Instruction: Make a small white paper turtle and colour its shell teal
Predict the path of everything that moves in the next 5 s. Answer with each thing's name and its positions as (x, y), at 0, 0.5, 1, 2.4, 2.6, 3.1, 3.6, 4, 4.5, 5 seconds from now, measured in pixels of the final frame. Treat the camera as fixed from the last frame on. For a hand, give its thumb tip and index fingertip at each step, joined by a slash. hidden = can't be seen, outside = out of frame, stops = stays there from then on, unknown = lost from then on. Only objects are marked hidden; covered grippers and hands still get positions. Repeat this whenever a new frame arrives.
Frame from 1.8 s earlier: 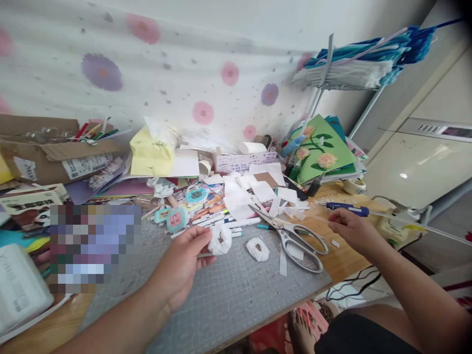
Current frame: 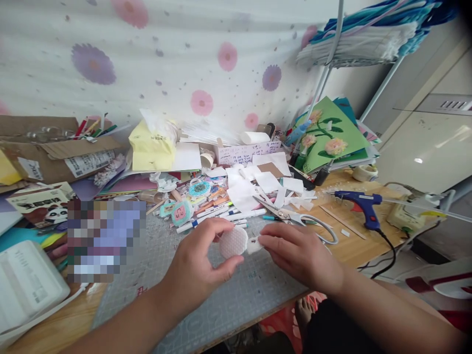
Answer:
white tissue-wrapped disc: (234, 242) (239, 251) (237, 254) (239, 254) (237, 256) (243, 248) (243, 249) (238, 255) (232, 248) (227, 246)
white tissue-wrapped disc: (254, 245) (252, 246) (250, 249) (255, 249) (248, 256) (245, 237) (243, 241) (238, 247) (231, 239) (237, 244)
left hand: (239, 256)/(236, 230) (244, 265)/(244, 240) (241, 267)/(243, 241) (246, 276)/(245, 236) (249, 279)/(250, 236) (235, 252)/(235, 237) (239, 252)/(241, 245) (236, 262)/(239, 244) (231, 253)/(232, 246) (236, 244)/(231, 253)
right hand: (272, 248)/(260, 243) (265, 272)/(252, 270) (262, 270)/(258, 271) (258, 267)/(250, 234) (258, 273)/(244, 243) (254, 275)/(250, 229) (251, 252)/(249, 244) (246, 255)/(240, 246) (251, 260)/(241, 237) (246, 259)/(238, 241)

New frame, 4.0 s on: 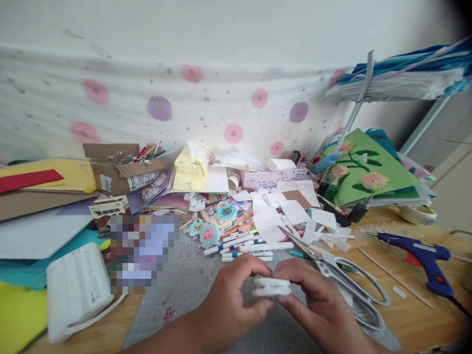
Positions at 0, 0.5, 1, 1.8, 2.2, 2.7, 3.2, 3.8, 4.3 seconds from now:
white tissue-wrapped disc: (271, 292) (263, 283) (260, 280) (251, 263) (253, 254) (250, 250) (253, 252) (257, 259) (261, 265)
white tissue-wrapped disc: (271, 283) (263, 273) (269, 278) (283, 274) (284, 290) stops
blue hot glue gun: (420, 256) (420, 256) (420, 256) (420, 256) (420, 256) (390, 252) (358, 248) (340, 306) (341, 308)
left hand: (267, 299)/(272, 280) (262, 288)/(264, 280) (271, 280)/(263, 289) (258, 258)/(250, 267) (249, 249)/(250, 243) (241, 240)/(247, 238) (241, 248)/(257, 241) (249, 258)/(260, 247) (253, 263)/(263, 248)
right hand: (279, 294)/(274, 283) (283, 300)/(275, 274) (276, 298)/(270, 276) (288, 286)/(281, 266) (379, 265)/(380, 273) unknown

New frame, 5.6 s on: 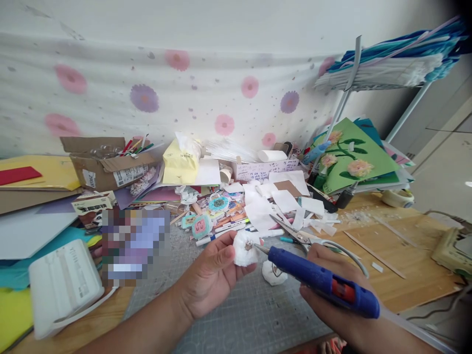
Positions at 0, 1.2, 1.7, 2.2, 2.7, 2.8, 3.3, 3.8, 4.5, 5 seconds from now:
blue hot glue gun: (322, 279) (321, 299) (324, 297) (325, 296) (327, 290) (327, 291) (328, 293) (332, 291) (347, 285) (406, 229)
left hand: (237, 248)/(246, 235) (240, 250)/(249, 237) (241, 254)/(252, 239) (242, 254)/(251, 240) (241, 251)/(250, 237) (241, 252)/(250, 238) (240, 251)/(249, 240) (240, 250)/(253, 235) (239, 250)/(245, 234) (234, 240)/(237, 226)
right hand: (306, 281)/(313, 296) (304, 296)/(307, 308) (304, 292)/(306, 306) (306, 292)/(312, 307) (310, 290)/(315, 304) (311, 289)/(321, 306) (309, 287)/(321, 310) (310, 288)/(317, 304) (328, 286)/(330, 291) (390, 226)/(389, 222)

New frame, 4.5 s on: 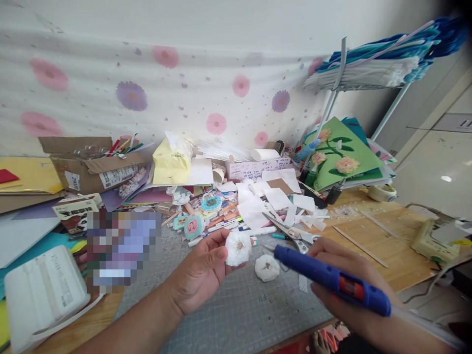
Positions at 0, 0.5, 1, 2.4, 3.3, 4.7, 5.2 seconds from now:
white tissue-wrapped disc: (267, 267) (267, 267) (267, 267) (263, 241) (246, 248) (243, 246) (239, 245)
blue hot glue gun: (330, 278) (385, 223) (380, 230) stops
left hand: (229, 250)/(236, 233) (224, 241)/(228, 226) (226, 235)/(233, 225) (230, 236)/(235, 227) (235, 244)/(239, 238) (244, 258)/(240, 253) (240, 252)/(239, 245)
right hand: (316, 280)/(318, 285) (375, 220)/(374, 216) (397, 253)/(412, 267) (275, 254)/(263, 236) (254, 262)/(246, 242) (247, 257)/(250, 252) (248, 249)/(248, 237)

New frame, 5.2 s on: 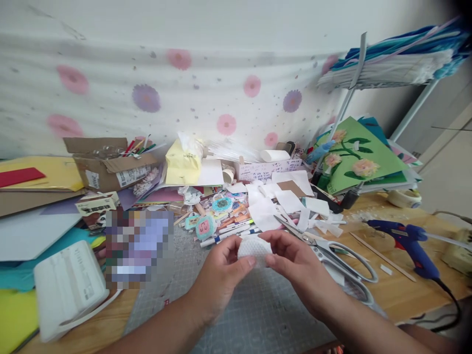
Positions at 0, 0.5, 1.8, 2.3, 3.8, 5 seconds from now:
white tissue-wrapped disc: (254, 252) (249, 245) (268, 259) (267, 258) (242, 286) (237, 306)
white tissue-wrapped disc: (255, 247) (250, 247) (268, 260) (268, 252) (242, 289) (238, 307)
left hand: (256, 254)/(255, 247) (249, 245)/(251, 243) (257, 255)/(259, 270) (264, 265)/(261, 261) (244, 277)/(237, 268) (247, 302)/(237, 293)
right hand: (265, 252)/(264, 239) (297, 247)/(301, 263) (272, 254)/(266, 246) (273, 263)/(268, 246) (312, 250)/(314, 258) (298, 309)/(286, 295)

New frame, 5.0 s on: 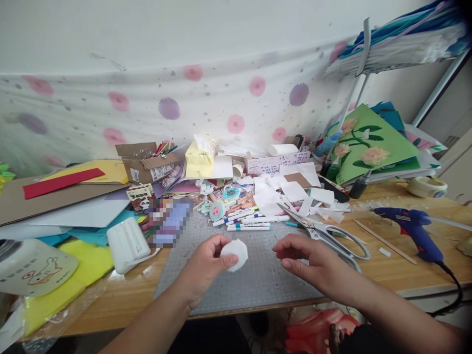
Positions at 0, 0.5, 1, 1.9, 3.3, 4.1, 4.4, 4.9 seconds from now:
white tissue-wrapped disc: (234, 256) (260, 263) (242, 246) stops
white tissue-wrapped disc: (235, 257) (259, 259) (242, 248) stops
white tissue strip: (305, 206) (305, 206) (305, 206) (281, 207) (262, 231) (256, 229) stops
left hand: (242, 256)/(236, 252) (267, 275)/(259, 263) (238, 254)/(233, 250) (240, 220)/(242, 225) (259, 234)/(256, 226) (257, 228)/(251, 234) (256, 226)/(250, 235) (255, 226)/(253, 224)
right hand: (280, 262)/(272, 254) (264, 265)/(268, 268) (312, 212)/(309, 216) (280, 199)/(286, 204) (275, 221)/(270, 222) (257, 225)/(259, 229) (257, 222)/(258, 233) (251, 236)/(253, 240)

